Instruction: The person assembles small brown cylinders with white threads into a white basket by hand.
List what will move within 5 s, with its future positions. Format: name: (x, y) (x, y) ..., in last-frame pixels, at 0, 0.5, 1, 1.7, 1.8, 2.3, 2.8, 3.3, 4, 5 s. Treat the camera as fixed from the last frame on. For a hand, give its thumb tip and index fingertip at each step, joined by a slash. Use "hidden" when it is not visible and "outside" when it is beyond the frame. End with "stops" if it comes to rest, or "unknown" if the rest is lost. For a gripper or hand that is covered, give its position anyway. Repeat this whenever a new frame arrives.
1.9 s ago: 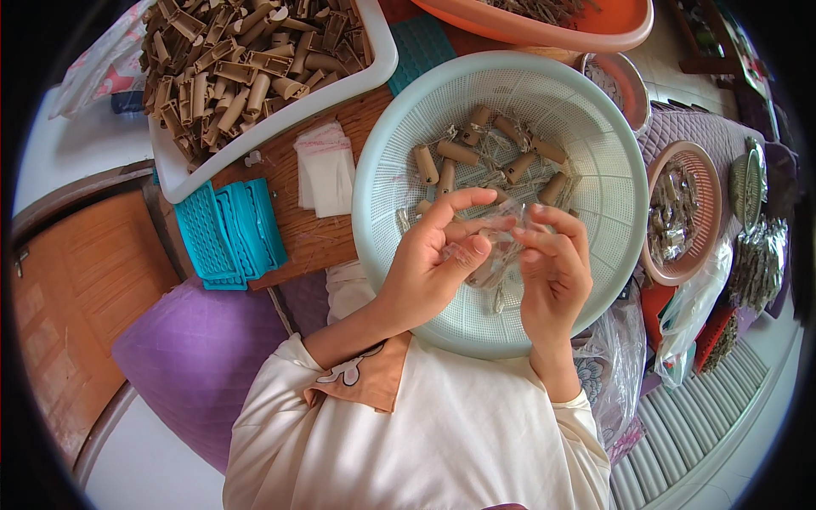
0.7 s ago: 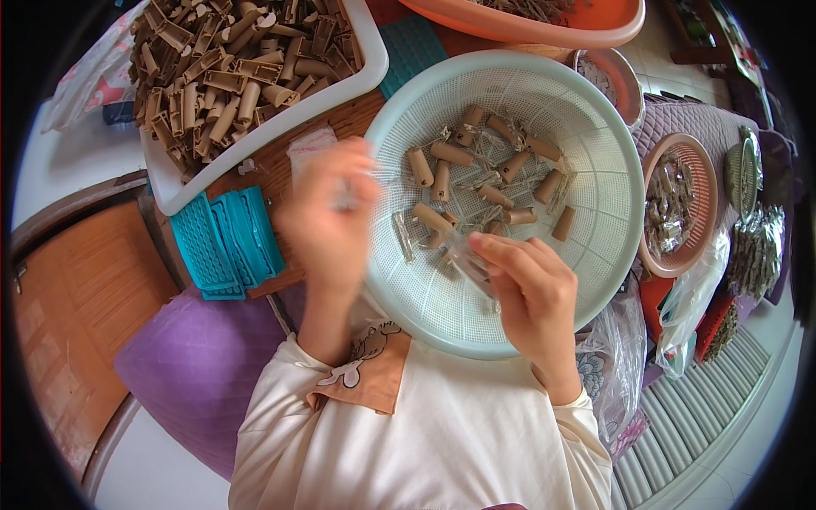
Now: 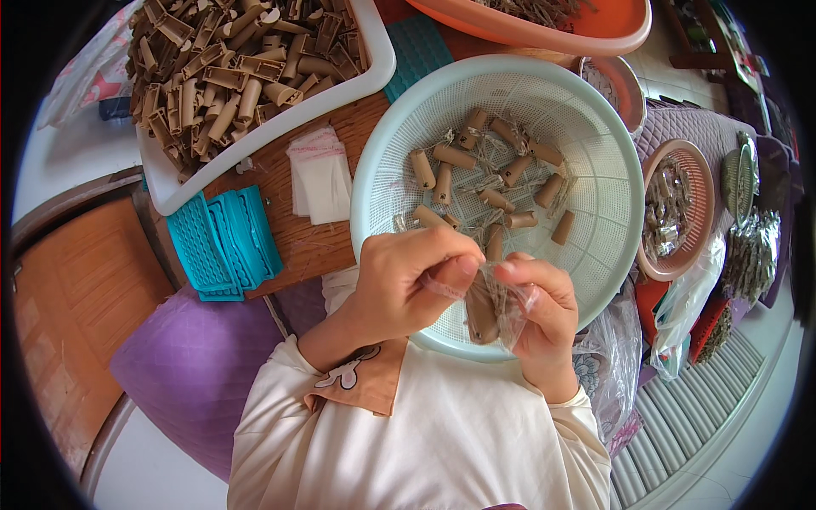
brown cylinder with wrapped tassel: (482, 312) (634, 308) (558, 354) hidden hidden hidden hidden hidden hidden hidden
small clear plastic bag: (495, 303) (634, 308) (558, 352) hidden hidden hidden hidden hidden hidden hidden
brown cylinder with wrapped tassel: (520, 221) (520, 221) (520, 221) (520, 221) (512, 229) (518, 273) (504, 272) (472, 337) (479, 289) (475, 282)
left hand: (480, 264)/(474, 256) (430, 266)/(423, 233) (527, 337)/(503, 325) (445, 255)/(439, 243) (457, 269)/(446, 253) (479, 289)/(451, 252) (455, 280)/(451, 259) (420, 249)/(399, 235) (420, 259)/(413, 268) (313, 181)/(306, 169)
right hand: (520, 295)/(497, 269) (691, 303)/(661, 316) (592, 340)/(572, 346) (518, 247)/(518, 225) (514, 254)/(513, 238) (504, 276)/(519, 248) (486, 270)/(500, 245) (461, 335)/(457, 297) (505, 272)/(507, 220) (531, 253)/(523, 236)

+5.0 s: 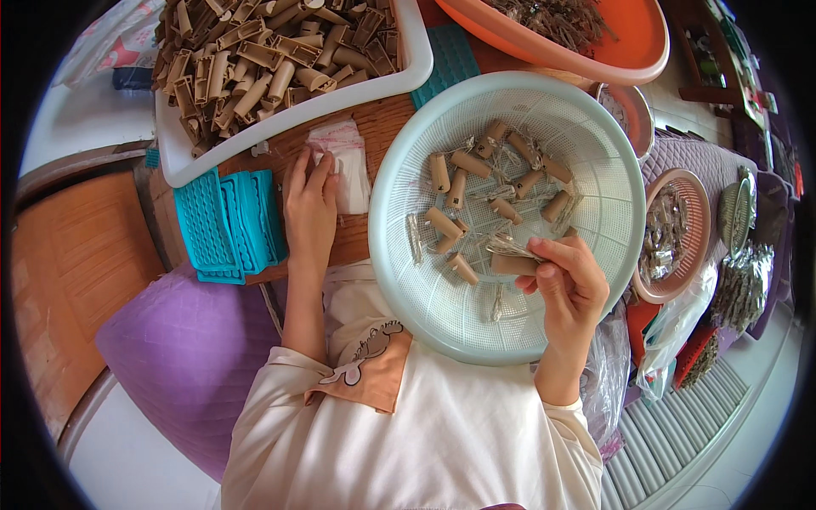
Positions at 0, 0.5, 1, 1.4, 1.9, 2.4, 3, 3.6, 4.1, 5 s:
brown cylinder with wrapped tassel: (514, 265) (502, 267) (514, 256) (525, 246) (540, 285) (512, 272) (508, 269) (497, 258) (528, 268) hidden
small clear plastic bag: hidden (338, 166) (345, 163) (341, 179) (463, 254) (462, 268) (479, 269) (489, 257) (515, 259) hidden
left hand: (328, 172)/(323, 159) (331, 171)/(313, 153) (334, 171)/(326, 143) (326, 185)/(320, 177) (446, 290)/(444, 250) (466, 303)/(477, 252) (500, 298)/(507, 251) (508, 278)/(512, 248) (524, 295)/(518, 240) (500, 263)/(517, 244)
right hand: (539, 259)/(534, 242) (519, 263)/(517, 246) unknown

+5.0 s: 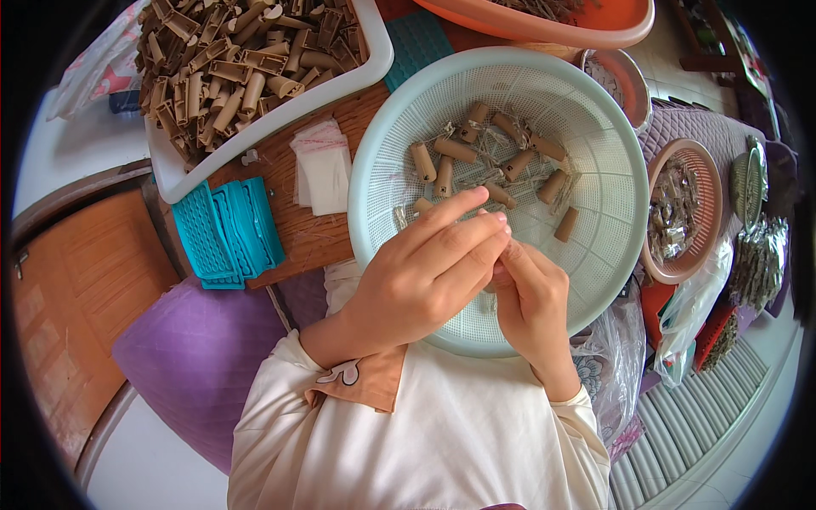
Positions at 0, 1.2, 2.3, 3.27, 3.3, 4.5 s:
brown cylinder with wrapped tassel: (566, 224) (566, 224) (563, 220) (505, 261) (508, 259) (504, 248)
left hand: (483, 252)/(497, 231) (491, 273)/(473, 258) (390, 223)/(403, 235) (477, 274)/(474, 224) (481, 281)/(474, 222) (481, 275)/(469, 261)
right hand: (489, 267)/(485, 233) (545, 291)/(503, 272) (564, 234)/(568, 212) (501, 282)/(512, 244) (500, 278)/(512, 239) (493, 265)/(509, 209)

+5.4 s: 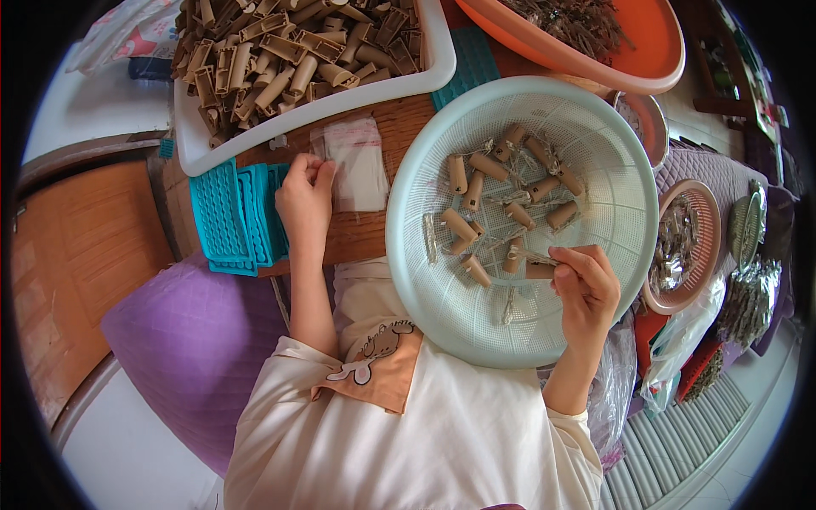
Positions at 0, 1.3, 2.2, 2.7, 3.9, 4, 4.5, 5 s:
brown cylinder with wrapped tassel: (541, 270) (553, 313) (516, 280) (498, 273) hidden hidden (526, 288) (523, 310)
small clear plastic bag: (351, 166) (499, 281) (492, 278) (490, 272) (511, 299) (504, 304) (513, 280) (522, 304)
left hand: (330, 164)/(321, 160) (488, 306)/(488, 266) (508, 311)/(512, 268) (511, 301)/(513, 262) (501, 279)/(514, 269) (496, 269)/(517, 258) (353, 146)/(355, 133) (514, 279)/(498, 266)
right hand: (555, 266)/(553, 253) (573, 304)/(582, 290) (534, 280)/(531, 260) (522, 270)/(524, 252) (516, 271)/(514, 246) (507, 279)/(506, 257) (530, 289)/(529, 264) (552, 302)/(523, 273)

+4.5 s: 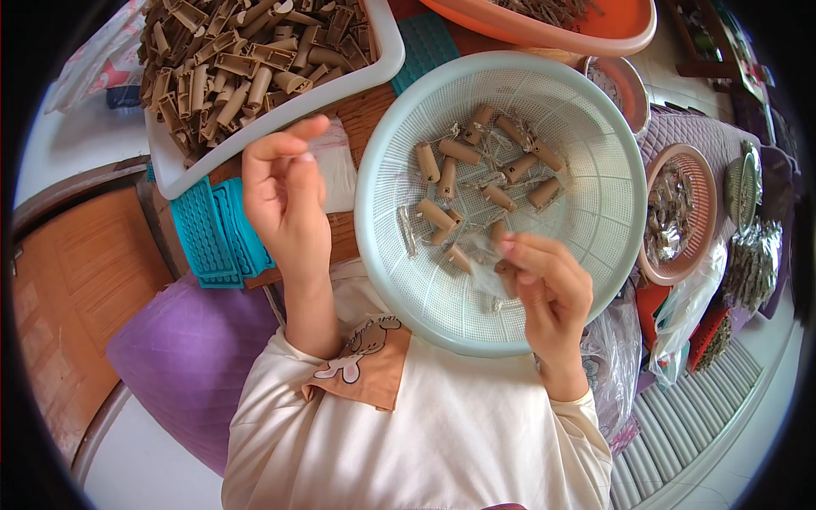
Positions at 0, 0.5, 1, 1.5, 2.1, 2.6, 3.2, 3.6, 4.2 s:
brown cylinder with wrapped tassel: (506, 274) (501, 299) (507, 342) (632, 269) hidden hidden hidden hidden hidden
small clear plastic bag: (491, 268) (500, 292) (506, 335) (635, 262) hidden hidden hidden hidden hidden
brown cylinder with wrapped tassel: (497, 233) (497, 233) (497, 233) (497, 233) (498, 233) (530, 258) (529, 254) (500, 304) (497, 260)
left hand: (310, 150)/(310, 137) (488, 266)/(473, 254) (490, 297)/(489, 285) (448, 241)/(443, 252) (379, 190)/(400, 225) (478, 264)/(472, 211) (463, 257)/(454, 241) (466, 238)/(456, 233) (471, 258)/(457, 247)
right hand: (511, 275)/(506, 249) (530, 288)/(498, 259) (561, 329)/(540, 340) (671, 295)/(655, 286) (498, 268)/(498, 253) (527, 285)/(553, 274) (529, 284)/(550, 266) (516, 331)/(521, 313) (518, 287)/(525, 263)

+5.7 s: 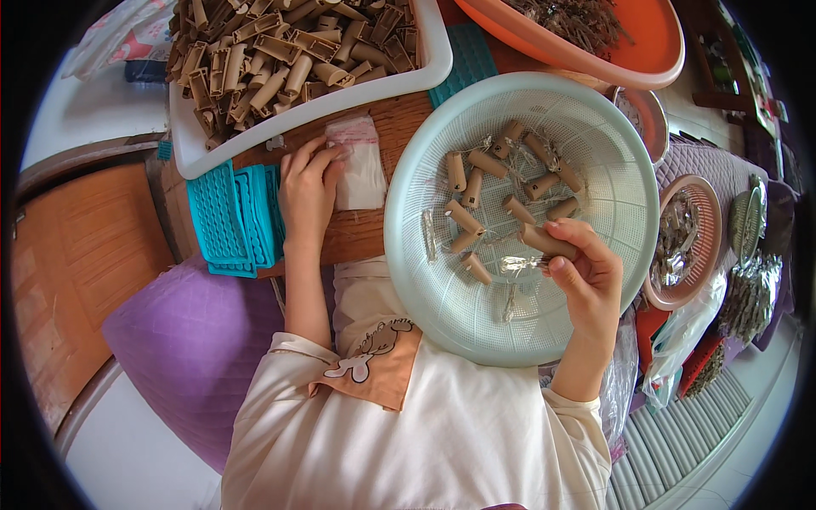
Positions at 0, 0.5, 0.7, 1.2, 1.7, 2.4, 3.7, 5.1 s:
brown cylinder with wrapped tassel: (547, 242) (546, 241) (544, 242) (562, 232) (567, 245) (575, 222) (489, 241) (529, 271)
small clear plastic bag: (356, 162) (354, 161) (354, 161) (351, 167) (470, 232) (491, 236) (509, 238) (529, 262)
left hand: (337, 164)/(336, 153) (340, 164)/(319, 150) (336, 157)/(315, 145) (331, 167)/(326, 159) (460, 266)/(453, 224) (484, 271)/(478, 229) (514, 265)/(510, 219) (470, 224)/(469, 218)
right hand: (551, 261)/(551, 230) (548, 261)/(548, 229) (544, 260)/(545, 230) (558, 256)/(565, 223) (564, 264)/(605, 259) (573, 248)/(607, 235) (495, 280)/(517, 243) (556, 268)/(544, 233)

